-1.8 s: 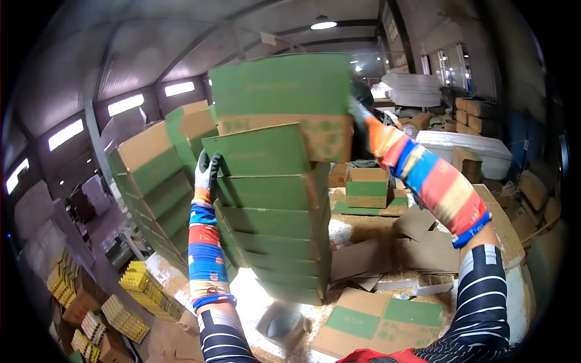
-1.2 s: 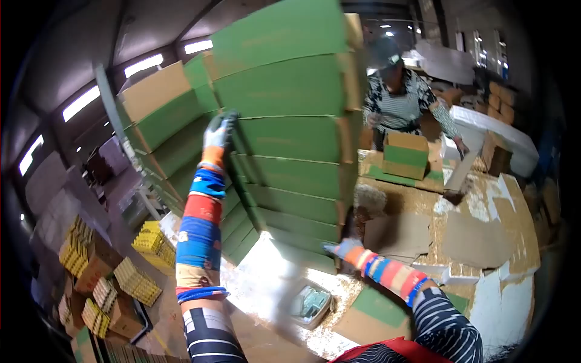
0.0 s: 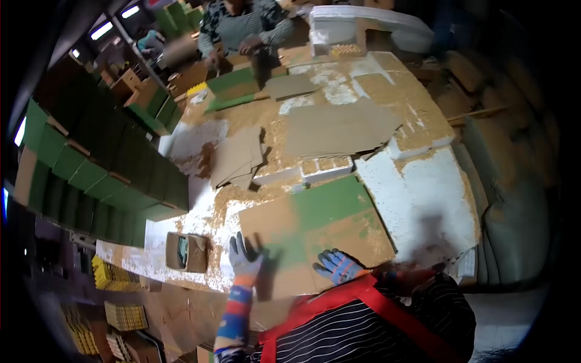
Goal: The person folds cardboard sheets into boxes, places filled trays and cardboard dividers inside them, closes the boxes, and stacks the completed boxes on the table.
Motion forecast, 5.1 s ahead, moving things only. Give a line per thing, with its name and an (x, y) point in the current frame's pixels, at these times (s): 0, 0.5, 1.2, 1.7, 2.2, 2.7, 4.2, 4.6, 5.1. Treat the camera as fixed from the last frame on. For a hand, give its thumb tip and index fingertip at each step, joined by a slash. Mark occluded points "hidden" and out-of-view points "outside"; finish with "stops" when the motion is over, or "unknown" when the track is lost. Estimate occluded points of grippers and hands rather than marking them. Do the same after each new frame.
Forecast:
green and brown cardboard box: (313, 234) (295, 231) (292, 223) (284, 220) (290, 222) (292, 228) (297, 220) stops
white foam tray filled with husks: (325, 165) (325, 165) (325, 165) (325, 165) (325, 165) (307, 150) (289, 227) (303, 223) (303, 223)
small printed leaflet: hidden hidden hidden hidden hidden hidden hidden (181, 255) (182, 225)
left hand: (267, 257)/(246, 237) (235, 221)/(241, 207) (269, 234)/(235, 197) (246, 230)/(240, 222) (246, 227)/(233, 206) (248, 229)/(236, 211) (207, 242)/(197, 234) (178, 252)/(176, 256) (178, 223)/(180, 215)
right hand: (325, 274)/(314, 261) (289, 233)/(281, 209) (318, 227)/(314, 203) (334, 223)/(330, 195) (367, 172)/(364, 168) (317, 151)/(331, 140) (314, 213)/(312, 202) (317, 166)/(320, 155) (320, 163)/(329, 154)

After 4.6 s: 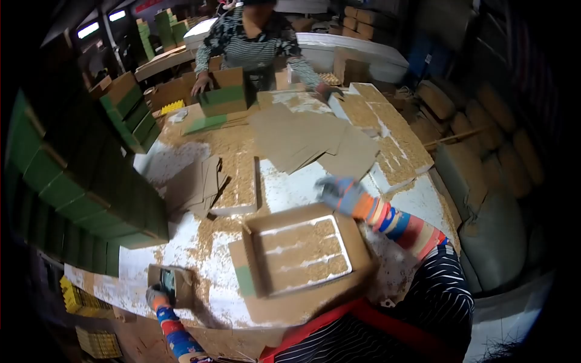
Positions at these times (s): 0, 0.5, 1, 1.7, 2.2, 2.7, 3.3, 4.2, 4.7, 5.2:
green and brown cardboard box: (300, 252) (300, 252) (299, 258) (303, 251) (329, 196) (295, 175) stops
green and brown cardboard box: (300, 295) (300, 295) (300, 295) (300, 295) (300, 295) (310, 257) (306, 266) (292, 280) (279, 257) (285, 266)
cardboard divider sheet: (352, 154) (352, 154) (331, 157) (302, 259) (336, 202) (296, 175) stops
small printed leaflet: (163, 289) (180, 263) (320, 238) hidden hidden hidden hidden hidden hidden hidden
left hand: (161, 285)/(158, 289) (176, 261)/(174, 250) (258, 256)/(238, 238) (246, 262)/(252, 253) (289, 233)/(279, 217) (315, 304)/(309, 285) (260, 249)/(257, 240) (264, 282)/(218, 256) (242, 301)/(238, 288) (237, 268)/(219, 248)
right hand: (324, 199)/(324, 187) (313, 193)/(320, 184) (333, 173)/(332, 163) (355, 237)/(347, 223) (363, 195)/(356, 185) (337, 166)/(338, 164) (331, 284)/(326, 266) (317, 264)/(310, 237) (335, 280)/(331, 243) (231, 189)/(240, 196)

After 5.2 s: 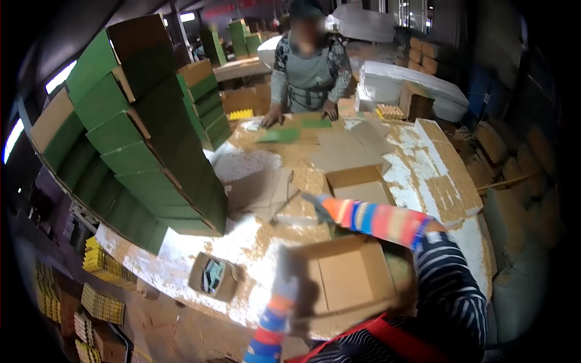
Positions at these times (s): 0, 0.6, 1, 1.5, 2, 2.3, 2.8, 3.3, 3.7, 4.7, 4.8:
green and brown cardboard box: (340, 277) (328, 278) (338, 276) (351, 280) stops
white foam tray filled with husks: (301, 200) (296, 192) (300, 174) (359, 276) (345, 278) (346, 279) (349, 281) (349, 281) (349, 281) hidden hidden
bunch of cardboard divider sheets: (261, 192) (261, 192) (261, 192) (261, 192) (261, 192) (258, 205) (278, 189) (367, 123) (432, 194) stops
cardboard divider sheet: hidden hidden hidden hidden hidden hidden hidden hidden (427, 200) (357, 277) (351, 281)
left hand: (298, 270)/(284, 249) (295, 276)/(285, 251) (294, 272)/(277, 251) (300, 255)/(300, 242) (289, 249)/(281, 240) (249, 221)/(239, 240) (285, 191)/(285, 193) (265, 222)/(264, 220) (330, 253)/(337, 235) (354, 303)/(354, 287) (332, 296)/(328, 283)
right hand: (306, 199)/(311, 207) (300, 191)/(306, 200) (316, 166)/(316, 164) (379, 255)/(362, 238) (355, 263)/(347, 248) (356, 258)/(350, 249) (297, 227)/(293, 189) (375, 131)/(383, 131) (445, 210)/(446, 209) (380, 271)/(376, 264) (382, 279)/(373, 268)

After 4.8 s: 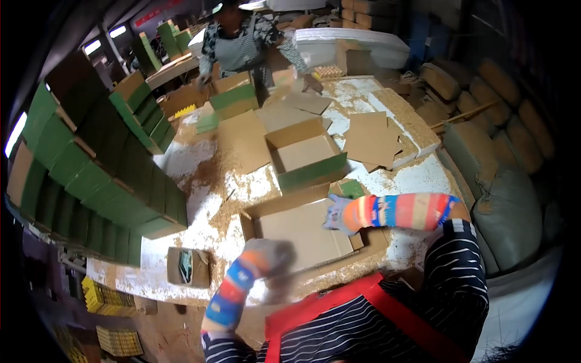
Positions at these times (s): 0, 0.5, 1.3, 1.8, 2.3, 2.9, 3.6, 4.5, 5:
green and brown cardboard box: (300, 231) (314, 225) (299, 141) stops
green and brown cardboard box: (368, 240) (368, 240) (368, 240) (363, 225) (367, 219) (343, 236) (334, 220) (327, 235) (339, 231)
white foam tray filled with husks: (397, 145) (397, 145) (397, 145) (397, 145) (397, 145) (397, 145) (397, 145) (397, 145) (400, 166)
cardboard divider sheet: (300, 234) (319, 225) (293, 140) (299, 137) stops
left hand: (282, 253)/(278, 241) (291, 249)/(277, 228) (274, 196)/(264, 185) (309, 284)/(317, 259) (266, 235)/(261, 201) (280, 251)/(243, 229) (288, 270)/(270, 251) (278, 245)/(258, 224) unknown
right hand: (335, 227)/(323, 219) (341, 232)/(338, 220) (333, 143)/(334, 139) (351, 261)/(348, 251) (356, 254)/(354, 243) (338, 237)/(333, 218) (358, 217)/(356, 193) (391, 178)/(388, 168) unknown

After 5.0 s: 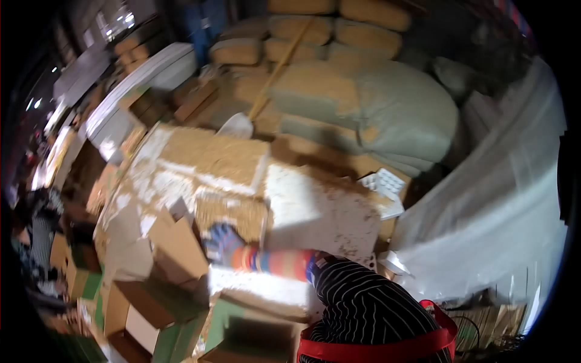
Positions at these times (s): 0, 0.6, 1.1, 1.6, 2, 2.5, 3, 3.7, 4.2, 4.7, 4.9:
white foam tray filled with husks: (248, 244) (277, 286) outside outside outside outside outside outside outside hidden hidden
cardboard divider sheet: hidden hidden hidden hidden hidden (191, 258) (182, 249) outside outside outside outside

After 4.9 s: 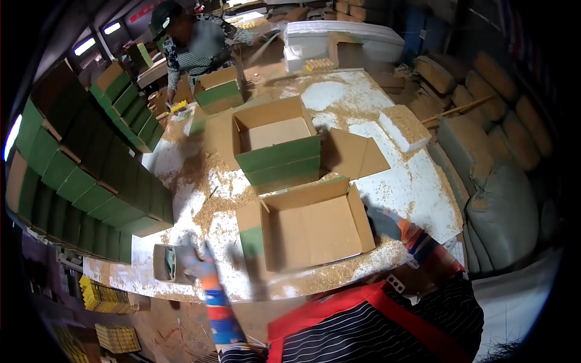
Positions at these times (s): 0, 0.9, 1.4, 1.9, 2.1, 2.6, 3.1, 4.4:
green and brown cardboard box: (315, 225) (338, 94) (263, 116) stops
green and brown cardboard box: (254, 240) (312, 212) (307, 226) (321, 221) (319, 225) (320, 228) (311, 211) (320, 225)
white foam tray filled with husks: (404, 128) (404, 128) (404, 128) (404, 128) (404, 128) (404, 128) (404, 128) (406, 182)
cardboard divider sheet: (316, 231) (342, 100) (269, 111) stops
small printed leaflet: (172, 258) (202, 281) stops
left hand: (212, 248)/(191, 235) (292, 230)/(270, 206) (299, 269)/(297, 248) (262, 206)/(261, 194) (282, 223)/(275, 204) (289, 233)/(241, 208) (275, 264)/(270, 251) (268, 218)/(262, 191)
right hand: (372, 213)/(363, 204) (377, 114)/(369, 109) (335, 141)/(333, 125) (352, 249)/(345, 234) (362, 261)/(353, 253) (334, 221)/(327, 193) (353, 235)/(357, 209) (425, 176)/(422, 161)

